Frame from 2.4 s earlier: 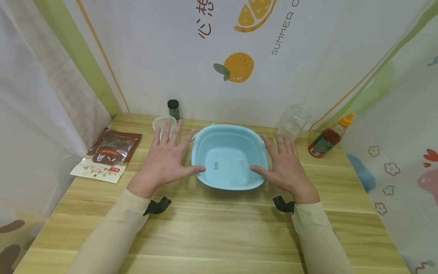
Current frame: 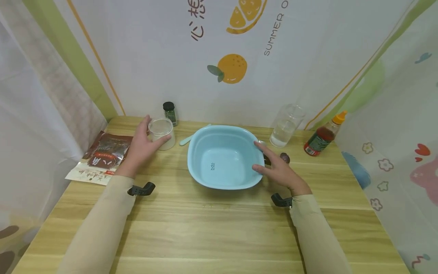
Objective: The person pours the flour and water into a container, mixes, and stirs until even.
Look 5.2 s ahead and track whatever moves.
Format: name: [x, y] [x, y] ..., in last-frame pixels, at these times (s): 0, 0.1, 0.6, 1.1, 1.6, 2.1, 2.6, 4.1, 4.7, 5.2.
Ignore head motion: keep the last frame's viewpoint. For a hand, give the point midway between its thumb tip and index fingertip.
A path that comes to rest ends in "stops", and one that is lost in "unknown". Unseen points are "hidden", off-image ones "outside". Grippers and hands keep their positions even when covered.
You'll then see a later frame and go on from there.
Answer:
clear plastic cup of flour: [162, 133] [162, 133] [163, 132] [163, 132] [163, 132] [166, 127] [172, 124] [195, 121] [206, 126] [212, 131]
left hand: [157, 124] [157, 124] [158, 125] [160, 128] [160, 128] [163, 125] [172, 123] [193, 123] [203, 127] [210, 132]

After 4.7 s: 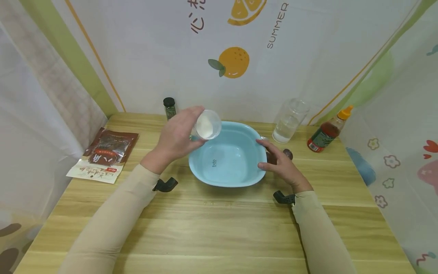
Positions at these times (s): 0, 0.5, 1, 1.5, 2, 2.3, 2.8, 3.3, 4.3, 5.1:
clear plastic cup of flour: [206, 125] [213, 130] [216, 131] [217, 131] [218, 129] [218, 128] stops
left hand: [204, 124] [211, 129] [216, 130] [218, 131] [220, 130] [219, 130] [221, 130] [221, 130] [223, 131] [223, 133]

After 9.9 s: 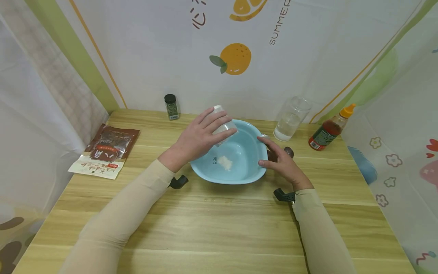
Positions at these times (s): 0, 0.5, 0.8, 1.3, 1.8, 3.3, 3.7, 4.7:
clear plastic cup of flour: [222, 124] [217, 127] [213, 127] [199, 121] [178, 117] [163, 126] stops
left hand: [226, 132] [217, 129] [213, 127] [198, 120] [178, 117] [160, 122] [161, 123] [158, 121]

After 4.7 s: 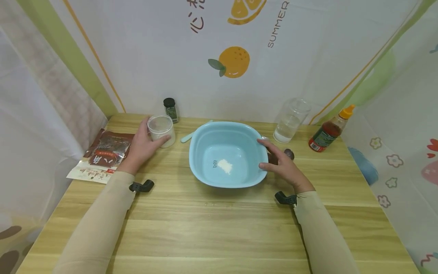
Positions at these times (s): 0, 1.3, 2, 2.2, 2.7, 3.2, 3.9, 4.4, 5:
left hand: [157, 125] [182, 126] [197, 144] [197, 147] stops
right hand: [258, 152] [265, 145] [281, 137] [287, 134] [296, 131] [301, 125] [294, 118] [291, 118] [290, 119]

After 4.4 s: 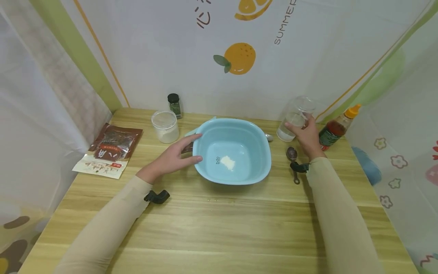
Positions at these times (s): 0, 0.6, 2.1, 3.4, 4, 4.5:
tall clear glass of water: [296, 118] [296, 118] [296, 119] [292, 122] [286, 126] [280, 129]
right hand: [296, 117] [295, 117] [295, 118] [287, 121] [283, 127] [279, 130]

